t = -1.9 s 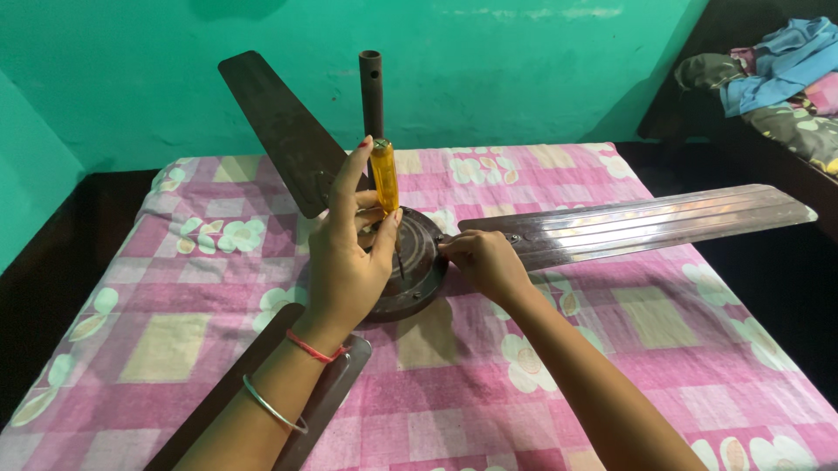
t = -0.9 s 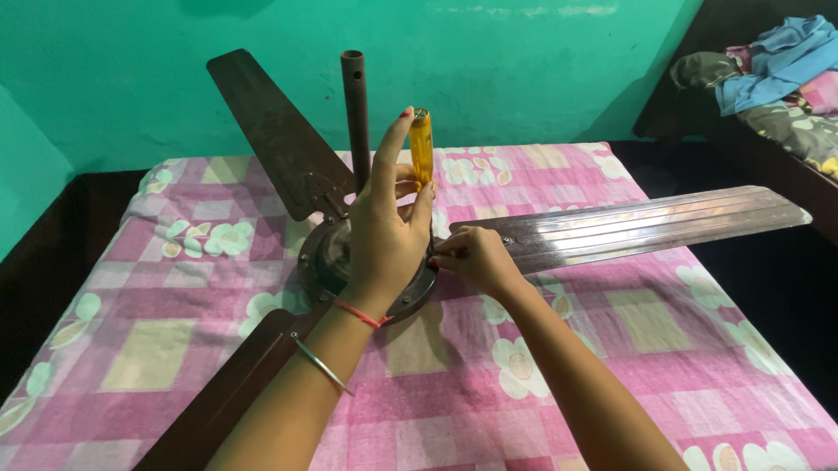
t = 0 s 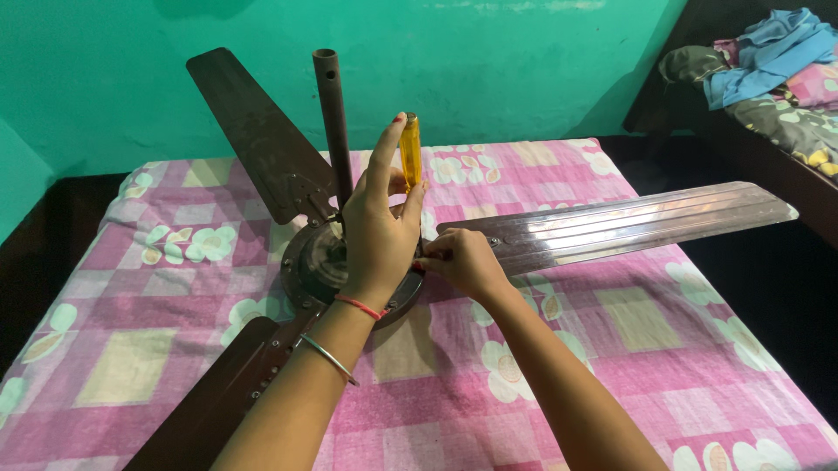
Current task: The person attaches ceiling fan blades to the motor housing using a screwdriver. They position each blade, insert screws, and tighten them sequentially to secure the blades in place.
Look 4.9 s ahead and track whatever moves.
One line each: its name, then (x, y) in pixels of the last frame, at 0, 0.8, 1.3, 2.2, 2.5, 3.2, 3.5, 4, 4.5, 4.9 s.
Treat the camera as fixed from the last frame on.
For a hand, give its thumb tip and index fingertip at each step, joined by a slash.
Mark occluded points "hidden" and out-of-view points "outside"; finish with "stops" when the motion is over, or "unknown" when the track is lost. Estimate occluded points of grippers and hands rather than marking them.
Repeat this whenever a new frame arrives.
yellow-handled screwdriver: (412, 173) (422, 167) (422, 161) (435, 166) (438, 164) (445, 165) (446, 163) (446, 164) (440, 165) (433, 163)
left hand: (426, 184)/(397, 117) (431, 177)/(417, 108) (434, 171)/(421, 105) (449, 173)/(441, 112) (448, 170)/(443, 106) (454, 170)/(452, 110) (457, 169)/(451, 110) (458, 168)/(451, 109) (451, 168)/(446, 110) (446, 168)/(440, 107)

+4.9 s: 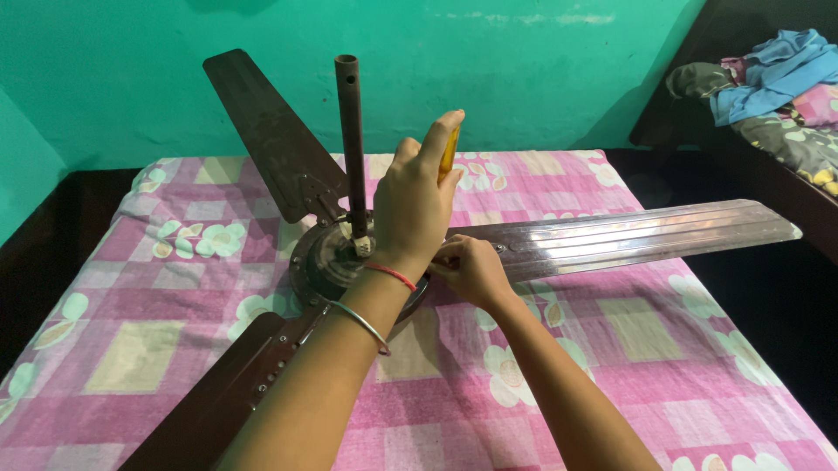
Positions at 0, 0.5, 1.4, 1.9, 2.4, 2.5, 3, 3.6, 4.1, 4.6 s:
left hand: (458, 171)/(455, 112) (457, 169)/(451, 106) (457, 173)/(455, 106) (450, 173)/(447, 105) (454, 173)/(452, 106) (455, 174)/(452, 107) (454, 175)/(451, 108) (464, 180)/(461, 110) (460, 172)/(469, 105) (460, 164)/(452, 93)
right hand: (427, 267)/(433, 258) (426, 266)/(432, 256) (431, 266)/(439, 261) (427, 266)/(435, 258) (427, 266)/(434, 257) (429, 267)/(438, 259) (426, 265)/(434, 258) (544, 248)/(533, 248) (506, 254)/(497, 256) (508, 255)/(503, 254)

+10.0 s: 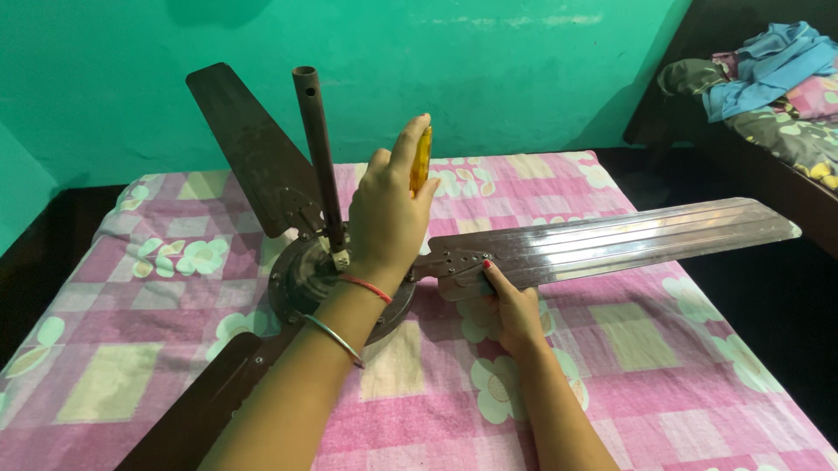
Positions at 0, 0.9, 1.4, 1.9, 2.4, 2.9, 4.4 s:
yellow-handled screwdriver: (419, 175) (421, 182) (425, 178) (435, 179) (418, 185) (410, 199) (409, 197)
brown three-blade ceiling fan: (337, 280) (332, 296) (330, 297) (320, 299) (320, 299) (337, 292) (341, 290)
left hand: (437, 183)/(420, 115) (437, 185)/(429, 122) (438, 185)/(434, 125) (444, 186)/(447, 121) (412, 200)/(366, 140) (344, 244)/(326, 219) (347, 254)/(333, 234)
right hand: (491, 265)/(488, 269) (497, 260)/(497, 261) (498, 262)/(497, 263) (561, 256)/(621, 263) (421, 182)/(429, 122) (406, 188)/(406, 132) (407, 191)/(405, 129)

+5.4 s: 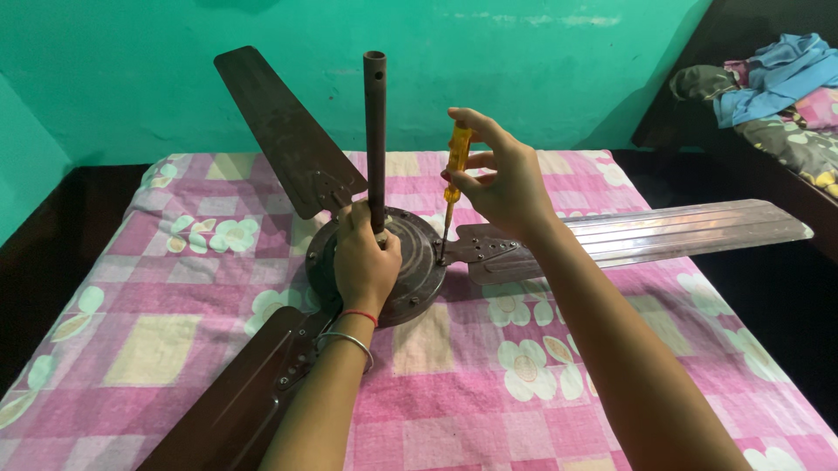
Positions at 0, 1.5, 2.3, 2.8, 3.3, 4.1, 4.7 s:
left hand: (384, 230)/(372, 206) (379, 231)/(370, 198) (386, 224)/(372, 195) (380, 226)/(361, 197) (385, 228)/(362, 203) (388, 224)/(352, 196) (384, 226)/(360, 204)
right hand: (450, 175)/(455, 113) (438, 179)/(443, 117) (438, 187)/(436, 119) (439, 184)/(443, 118) (439, 183)/(443, 118) (443, 178)/(446, 117) (447, 177)/(453, 116)

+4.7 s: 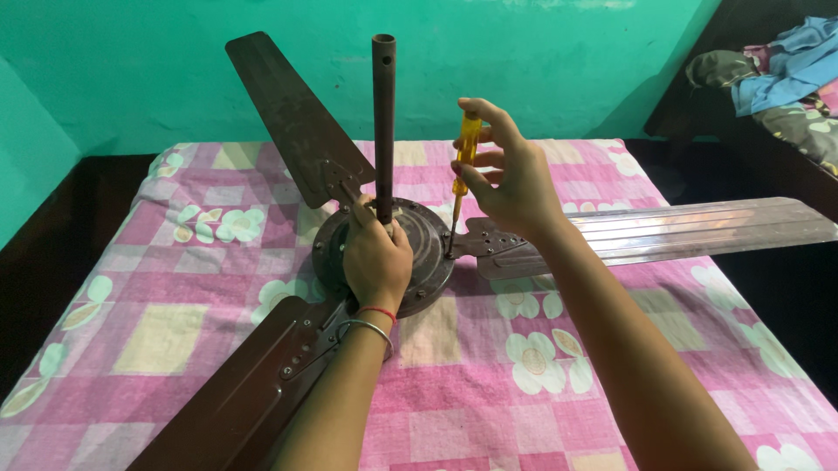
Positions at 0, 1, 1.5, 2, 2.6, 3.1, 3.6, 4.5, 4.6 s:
yellow-handled screwdriver: (462, 170) (457, 170) (459, 172) (460, 170) (465, 171) (462, 170) (486, 167) (477, 159) (476, 158)
left hand: (394, 219)/(370, 197) (394, 220)/(371, 197) (394, 220)/(370, 196) (392, 221)/(370, 197) (396, 221)/(385, 209) (396, 222)/(388, 211) (402, 229)/(377, 195) (405, 233)/(387, 210) (405, 233)/(385, 207)
right hand: (459, 169)/(466, 105) (456, 170)/(457, 102) (450, 177)/(459, 107) (449, 178)/(459, 105) (454, 181)/(468, 106) (449, 178)/(467, 105) (471, 175)/(504, 102) (464, 169)/(491, 100) (465, 170)/(490, 99)

